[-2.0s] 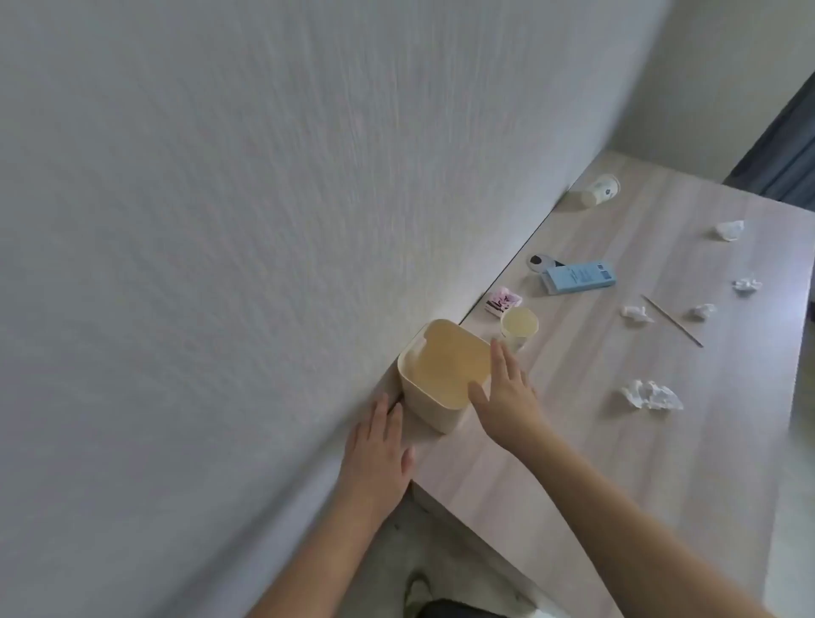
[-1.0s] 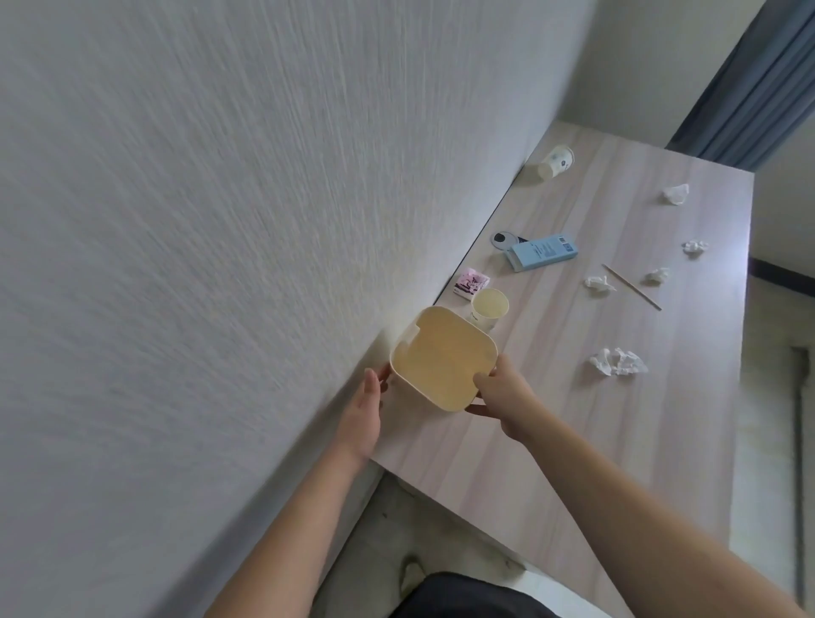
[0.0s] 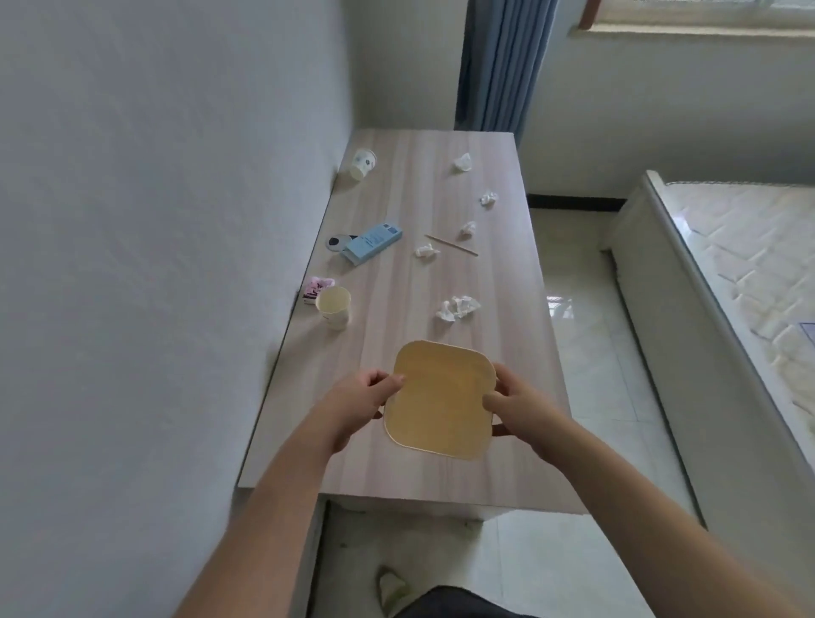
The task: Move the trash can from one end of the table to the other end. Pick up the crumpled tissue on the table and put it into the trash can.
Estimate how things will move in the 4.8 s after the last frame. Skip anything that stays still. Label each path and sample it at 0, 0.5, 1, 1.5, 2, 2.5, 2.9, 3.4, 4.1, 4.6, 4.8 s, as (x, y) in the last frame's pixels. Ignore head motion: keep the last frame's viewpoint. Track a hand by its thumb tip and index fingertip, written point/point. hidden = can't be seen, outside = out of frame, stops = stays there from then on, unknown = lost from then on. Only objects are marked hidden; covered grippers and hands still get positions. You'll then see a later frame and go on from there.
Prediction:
beige plastic trash can: (439, 399) (662, 452) (739, 430) (727, 374) (726, 341) (683, 313) (586, 310) (508, 341) (464, 330) (469, 338) (469, 342)
left hand: (403, 376)/(402, 390) (635, 416)/(603, 432) (721, 398)/(675, 412) (702, 343)/(667, 360) (715, 317)/(682, 336) (687, 298)/(654, 320) (585, 306)/(569, 324) (496, 349)/(501, 361) (467, 339)/(477, 347) (476, 350)/(492, 352) (477, 353)/(489, 358)
right hand: (482, 397)/(465, 371) (731, 449)/(699, 433) outside outside/(812, 402) outside/(808, 348) (775, 281)/(741, 286) (640, 253)/(619, 269) (526, 269)/(518, 277) (472, 303)/(452, 301) (467, 295)/(461, 305) (452, 298)/(436, 305)

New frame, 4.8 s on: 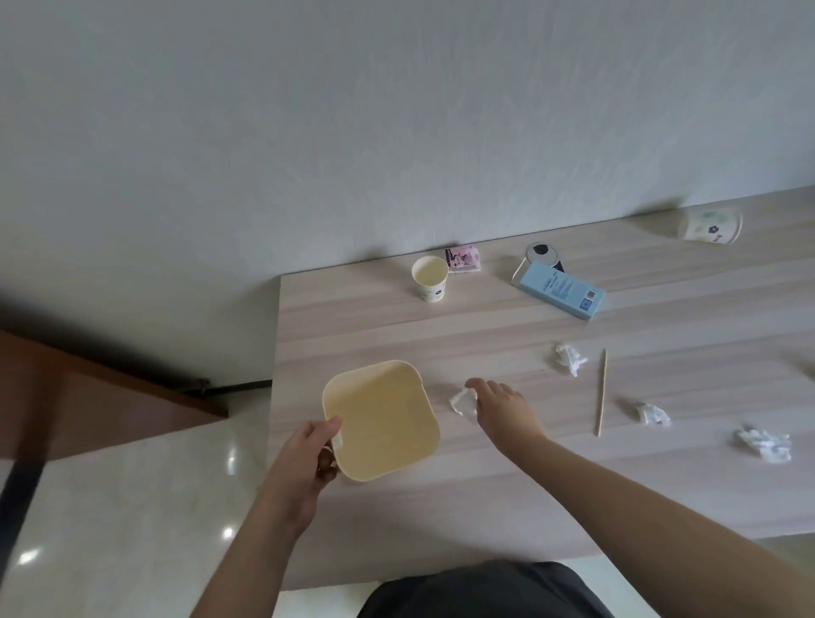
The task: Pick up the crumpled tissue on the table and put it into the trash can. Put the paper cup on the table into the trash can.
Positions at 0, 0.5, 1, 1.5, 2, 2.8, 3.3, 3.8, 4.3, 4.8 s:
beige plastic trash can: (381, 420) (377, 432) (406, 443) (391, 444) (348, 433) (374, 358) (367, 353) (373, 365) (368, 382) (364, 412)
large crumpled white tissue: (465, 404) (471, 418) (479, 392) (394, 444) hidden hidden hidden hidden hidden hidden
white paper cup: (430, 278) (430, 278) (430, 278) (430, 278) (430, 278) (430, 278) (424, 276) (440, 284) (397, 330) (371, 404)
left hand: (338, 421)/(333, 437) (333, 436)/(332, 448) (365, 439)/(360, 452) (354, 438)/(348, 450) (308, 433)/(296, 442) (337, 365)/(328, 379) (328, 364)/(322, 378) (334, 375)/(330, 389) (332, 386)/(322, 399) (332, 405)/(322, 415)
right hand: (486, 406)/(471, 387) (483, 412)/(473, 401) (489, 399)/(472, 390) (403, 446)/(397, 432) (373, 408)/(364, 401) (429, 291)/(429, 272) (423, 293)/(412, 250) (442, 301)/(431, 259) (398, 366)/(392, 299) (363, 437)/(360, 369)

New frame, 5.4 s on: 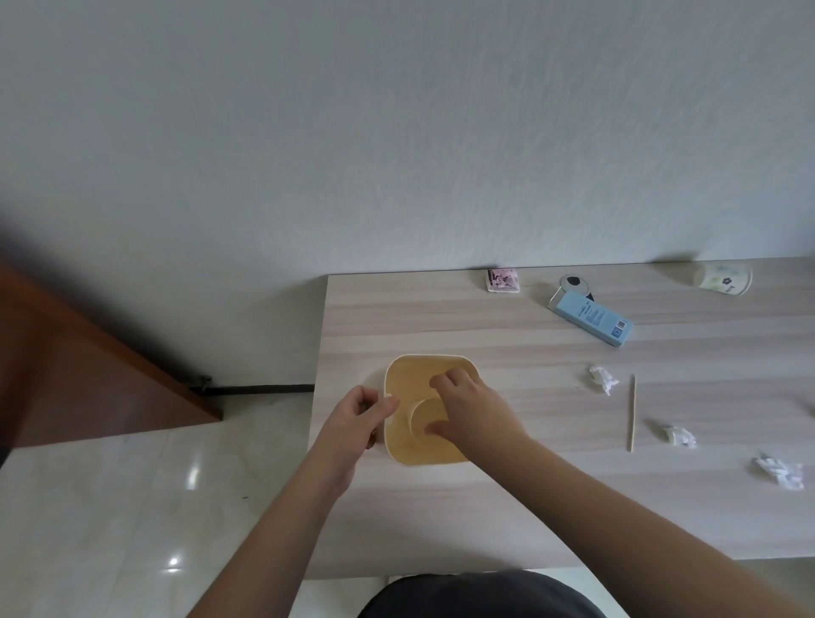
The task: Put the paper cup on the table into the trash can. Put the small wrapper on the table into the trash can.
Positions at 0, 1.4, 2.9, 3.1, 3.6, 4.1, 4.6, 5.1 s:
beige plastic trash can: (428, 410) (518, 340) (495, 327) (505, 335) (523, 376) (501, 413) (490, 443) (509, 426)
white paper cup: (429, 422) (520, 356) (501, 337) (512, 346) (526, 388) (504, 423) (478, 464) (506, 447)
small pink wrapper: (503, 280) (503, 280) (509, 314) (520, 338) (575, 353) (498, 407) (454, 431) (472, 422)
left hand: (396, 398)/(383, 409) (487, 332)/(476, 344) (460, 329)/(460, 339) (473, 336)/(468, 348) (485, 374)/(482, 383) (466, 404)/(455, 413) (460, 431)/(444, 438) (474, 413)/(461, 418)
right hand: (426, 426)/(434, 384) (577, 302)/(571, 286) (530, 321)/(513, 306) (548, 358)/(534, 340) (587, 358)/(582, 344) (517, 403)/(510, 401) (466, 425)/(463, 406) (569, 407)/(562, 389)

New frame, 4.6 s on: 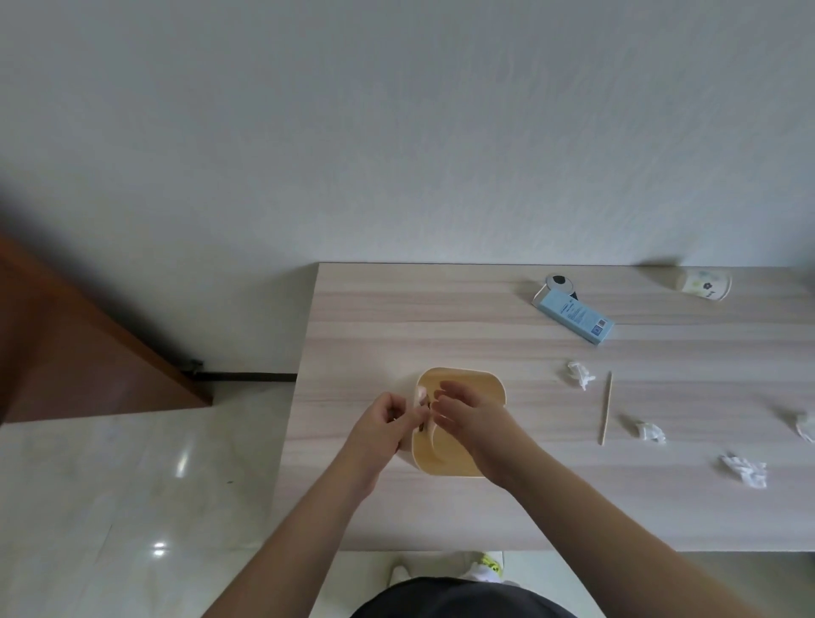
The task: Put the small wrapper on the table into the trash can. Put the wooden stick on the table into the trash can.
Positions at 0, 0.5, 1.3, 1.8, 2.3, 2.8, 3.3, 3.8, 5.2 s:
beige plastic trash can: (457, 422) (477, 407) (559, 381) (566, 374) (586, 376) (594, 386) (625, 390) (639, 396) (590, 406)
white paper cup: (446, 442) (475, 427) (563, 400) (573, 391) (595, 394) (604, 404) (635, 410) (647, 417) hidden
small pink wrapper: (424, 409) (444, 403) (538, 372) (549, 366) (572, 369) (581, 379) (614, 383) (627, 388) (570, 387)
crumpled white tissue: (746, 470) (746, 470) (746, 470) (746, 470) (746, 470) (746, 470) (718, 454) (736, 467) (556, 411)
left hand: (429, 408)/(415, 416) (444, 393)/(433, 399) (526, 368)/(514, 375) (538, 364)/(522, 373) (558, 364)/(543, 375) (560, 374)/(558, 379) (590, 376)/(589, 380) (602, 381)/(600, 385) (561, 391)/(540, 396)
right hand: (434, 403)/(435, 387) (531, 387)/(527, 371) (586, 392)/(574, 363) (594, 392)/(575, 385) (646, 405)/(644, 405) (666, 442)/(650, 433) (734, 460)/(726, 453) (755, 472)/(752, 464) (581, 411)/(563, 400)

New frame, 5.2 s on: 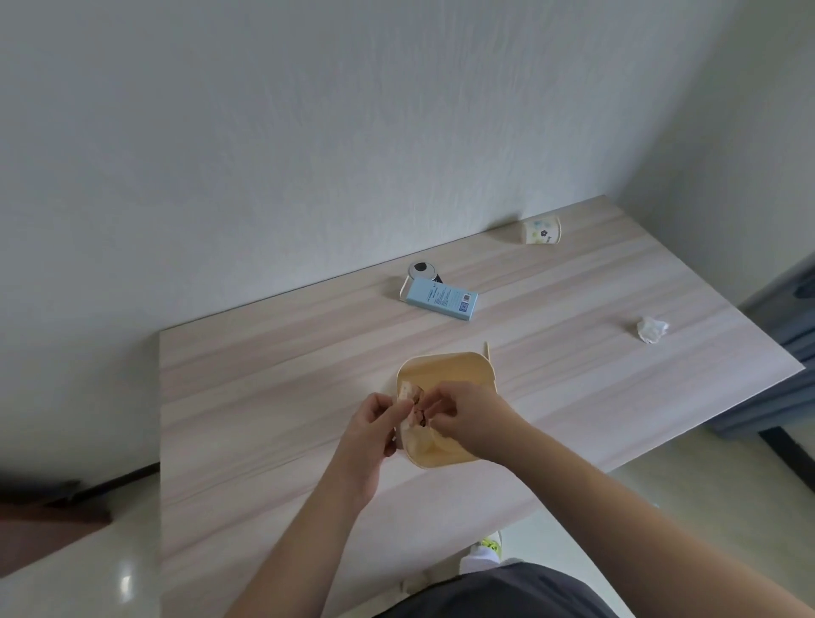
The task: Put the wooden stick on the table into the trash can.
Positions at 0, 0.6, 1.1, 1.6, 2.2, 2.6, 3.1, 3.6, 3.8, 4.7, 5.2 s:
beige plastic trash can: (444, 408) (518, 388) (585, 333) (579, 313) (574, 321) (559, 347) (527, 399) (473, 430) (457, 432) (439, 409) (442, 392)
white paper cup: hidden (522, 405) (592, 351) (590, 327) (583, 334) (565, 359) (534, 415) (479, 447) (465, 449) (449, 424) (450, 408)
small pink wrapper: (413, 403) (486, 381) (557, 332) (558, 313) (550, 321) (529, 347) (497, 398) (438, 435) (425, 440) (408, 419) (413, 400)
round crumpled white tissue: (652, 330) (652, 330) (652, 330) (639, 329) (630, 316) (600, 310) (519, 370) hidden hidden hidden hidden
thin wooden stick: (488, 353) (488, 353) (488, 353) (488, 353) (488, 353) (488, 353) (488, 353) (488, 353) (488, 353) (476, 381) (483, 314)
left hand: (412, 405)/(398, 414) (483, 376)/(465, 385) (559, 324)/(538, 336) (555, 310)/(542, 319) (543, 320)/(539, 326) (529, 344)/(517, 353) (498, 391)/(485, 405) (437, 433)/(430, 443) (418, 437)/(414, 445) (405, 420)/(398, 429) (406, 399)/(401, 409)
right hand: (439, 415)/(422, 409) (587, 366)/(577, 362) (658, 330)/(654, 318) (648, 338)/(638, 317) (633, 319)/(629, 317) (599, 316)/(608, 307) (527, 368)/(517, 354) (508, 347)/(514, 351) (498, 358)/(503, 363) (513, 405)/(506, 404) (502, 354)/(508, 351)

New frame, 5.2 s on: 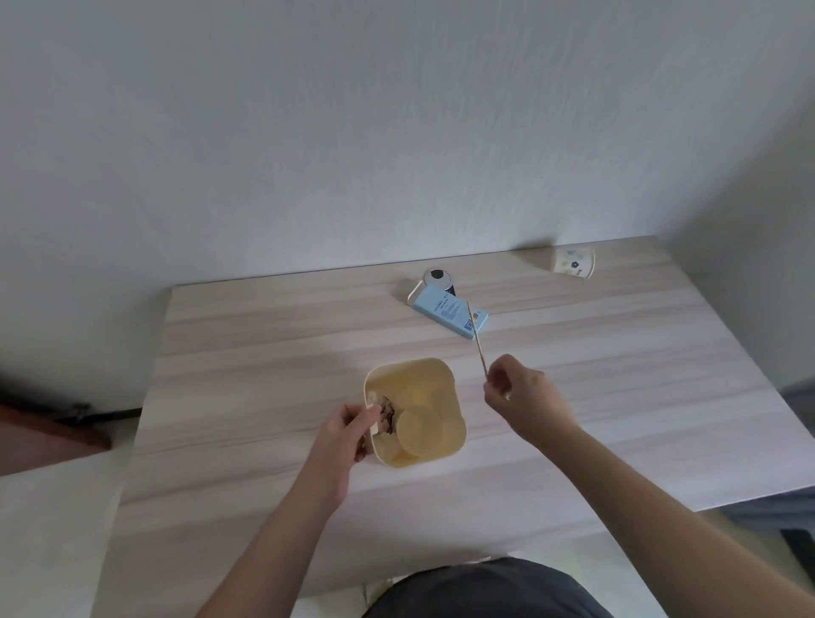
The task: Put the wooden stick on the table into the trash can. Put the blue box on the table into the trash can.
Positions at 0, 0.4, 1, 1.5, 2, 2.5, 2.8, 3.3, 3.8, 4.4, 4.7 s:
beige plastic trash can: (415, 412) (422, 412) (419, 425) (428, 401) (447, 346) (442, 345) (446, 361) (445, 373) (428, 389) (440, 389) (444, 397)
white paper cup: (419, 431) (423, 428) (427, 442) (436, 417) (456, 357) (451, 356) (456, 372) (452, 388) (436, 400) (445, 407) (448, 411)
small pink wrapper: (383, 413) (387, 409) (390, 422) (399, 401) (423, 346) (417, 348) (422, 364) (414, 378) (396, 391) (407, 390) (410, 397)
thin wooden stick: (478, 340) (461, 407) hidden hidden hidden hidden hidden hidden hidden hidden hidden
light blue cardboard box: (448, 310) (448, 310) (448, 310) (448, 310) (448, 310) (448, 311) (464, 280) (511, 267) (446, 328) (447, 343) (444, 362)
left hand: (377, 410)/(368, 419) (387, 401)/(377, 413) (384, 419)/(377, 424) (388, 398)/(381, 407) (415, 344)/(403, 358) (407, 351)/(402, 365) (414, 366)/(403, 383) (408, 378)/(400, 390) (388, 386)/(380, 397) (402, 384)/(390, 398) (405, 391)/(392, 404)
right hand: (488, 387)/(493, 386) (506, 419)/(500, 419) (421, 421)/(420, 405) (496, 339)/(491, 328) (467, 309)/(464, 299) (446, 332)/(457, 299) (457, 304)/(477, 268) (493, 297)/(523, 238) (430, 345)/(450, 317) (456, 346)/(458, 309) (464, 358)/(449, 335)

